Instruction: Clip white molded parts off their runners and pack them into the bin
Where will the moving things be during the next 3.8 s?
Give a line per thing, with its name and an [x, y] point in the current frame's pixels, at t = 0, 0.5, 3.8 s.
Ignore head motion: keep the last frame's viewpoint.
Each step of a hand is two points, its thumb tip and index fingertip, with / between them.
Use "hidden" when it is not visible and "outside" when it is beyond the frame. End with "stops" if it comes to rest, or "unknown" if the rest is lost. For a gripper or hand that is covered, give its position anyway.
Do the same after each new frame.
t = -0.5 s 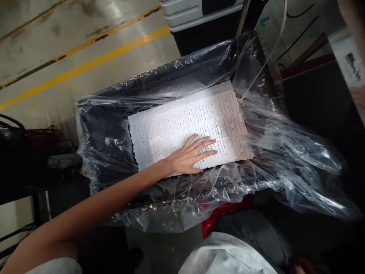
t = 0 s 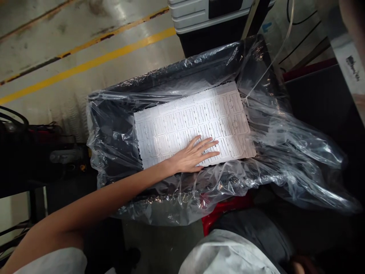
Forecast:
left hand: [202, 168]/[218, 153] [220, 163]/[236, 149] unknown

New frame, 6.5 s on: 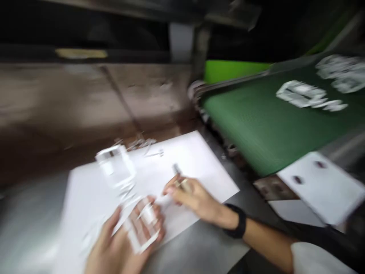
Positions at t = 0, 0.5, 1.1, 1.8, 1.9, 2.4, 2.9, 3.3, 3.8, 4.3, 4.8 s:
side cutters with cream handles: [181, 180] [188, 182] [193, 175] [192, 178] [191, 185] [190, 202] [187, 210] [189, 213] [187, 214] [190, 212] [197, 208]
white molded plastic frame: [143, 226] [142, 236] [141, 248] [144, 232] [145, 229] [139, 228] [144, 234] [144, 235] [145, 232] [145, 234] [150, 239]
white molded plastic frame: [116, 166] [117, 174] [140, 160] [146, 166] [151, 164] [162, 165] [174, 175] [168, 186] [167, 188] [165, 191] [178, 188]
white wavy plastic runner: [128, 195] [131, 200] [146, 191] [146, 197] [149, 197] [153, 198] [162, 204] [159, 210] [159, 210] [158, 211] [165, 214]
left hand: [131, 202]/[158, 203] [126, 214]/[156, 211] [137, 218]/[159, 221] [158, 220]/[162, 207] [158, 219]/[162, 213] [155, 225]/[156, 230] [161, 232]/[157, 247] [157, 231]/[156, 250] [157, 228]/[155, 248] [157, 231]/[155, 247] [158, 240]/[153, 250]
right hand: [169, 190]/[166, 199] [173, 196]/[170, 204] [180, 185]/[176, 198] [176, 187]/[181, 197] [175, 192]/[183, 199] [185, 211]/[190, 205] [177, 223]/[189, 222] [182, 234]/[197, 233] [177, 232]/[198, 233] [183, 227]/[197, 230] [192, 212]/[191, 213]

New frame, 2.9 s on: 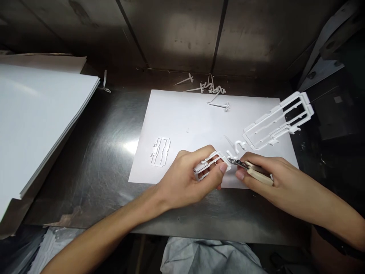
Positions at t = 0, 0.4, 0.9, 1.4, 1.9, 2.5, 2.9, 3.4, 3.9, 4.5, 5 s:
side cutters with cream handles: [250, 169] [251, 172] [249, 172] [250, 172] [258, 173] [257, 173] [256, 169] [247, 161] [283, 133] [294, 131] hidden
white molded plastic frame: [210, 164] [214, 163] [214, 162] [215, 162] [219, 170] [222, 169] [219, 165] [213, 156] [208, 154] [161, 126] [161, 121]
white molded plastic frame: [278, 122] [271, 130] [266, 132] [263, 134] [301, 137] [305, 146] [301, 138] [229, 122] [258, 127] [262, 130] hidden
white wavy plastic runner: [238, 148] [237, 152] [236, 151] [235, 152] [245, 158] [247, 161] [245, 158] [241, 132] [263, 146] [278, 145] hidden
left hand: [229, 171]/[222, 181] [228, 168]/[221, 182] [225, 166]/[220, 181] [226, 168]/[220, 179] [226, 176]/[217, 181] [227, 176]/[220, 178] [225, 174]/[221, 175] [225, 162]/[221, 167] [192, 124]/[225, 136] [169, 107]/[165, 119] [159, 102]/[158, 118]
right hand: [236, 173]/[244, 180] [238, 185]/[251, 193] [235, 181]/[252, 194] [237, 180]/[250, 191] [248, 173]/[246, 173] [246, 169]/[251, 174] [245, 167]/[251, 173] [238, 160]/[256, 172] [267, 139]/[269, 140] [288, 136]/[294, 137] unknown

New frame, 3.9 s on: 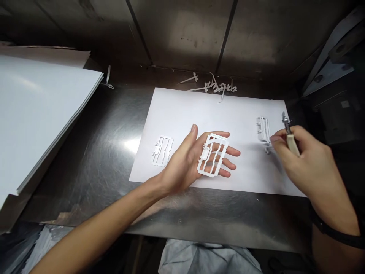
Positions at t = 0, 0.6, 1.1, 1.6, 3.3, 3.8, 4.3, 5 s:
side cutters with cream handles: [290, 135] [300, 135] hidden hidden hidden hidden [319, 143] [272, 153]
white molded plastic frame: [213, 155] [165, 124] [165, 119] hidden [162, 123] stops
white molded plastic frame: [263, 129] [267, 132] hidden hidden hidden hidden [233, 169] [225, 162]
white wavy plastic runner: [267, 148] [282, 148] hidden hidden hidden hidden [255, 123] [239, 130]
left hand: [199, 123]/[231, 137] [175, 105]/[170, 117] [164, 99]/[162, 116] [186, 126]/[178, 100] unknown
right hand: [273, 141]/[274, 143] [294, 139]/[300, 141] unknown

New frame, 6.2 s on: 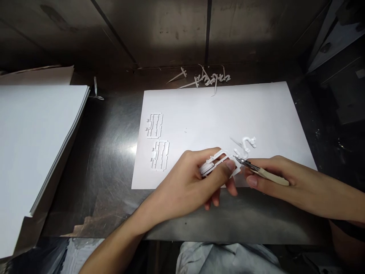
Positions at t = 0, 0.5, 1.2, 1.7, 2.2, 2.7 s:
side cutters with cream handles: [260, 169] [260, 173] [259, 171] [279, 135] [285, 131] [261, 141]
white molded plastic frame: [219, 164] [218, 167] [216, 164] [210, 154] [201, 144] [203, 146]
left hand: [240, 163]/[238, 180] [234, 177]/[233, 187] [233, 168]/[231, 181] [210, 131]/[226, 134] [191, 122]/[211, 130] [183, 118]/[223, 119]

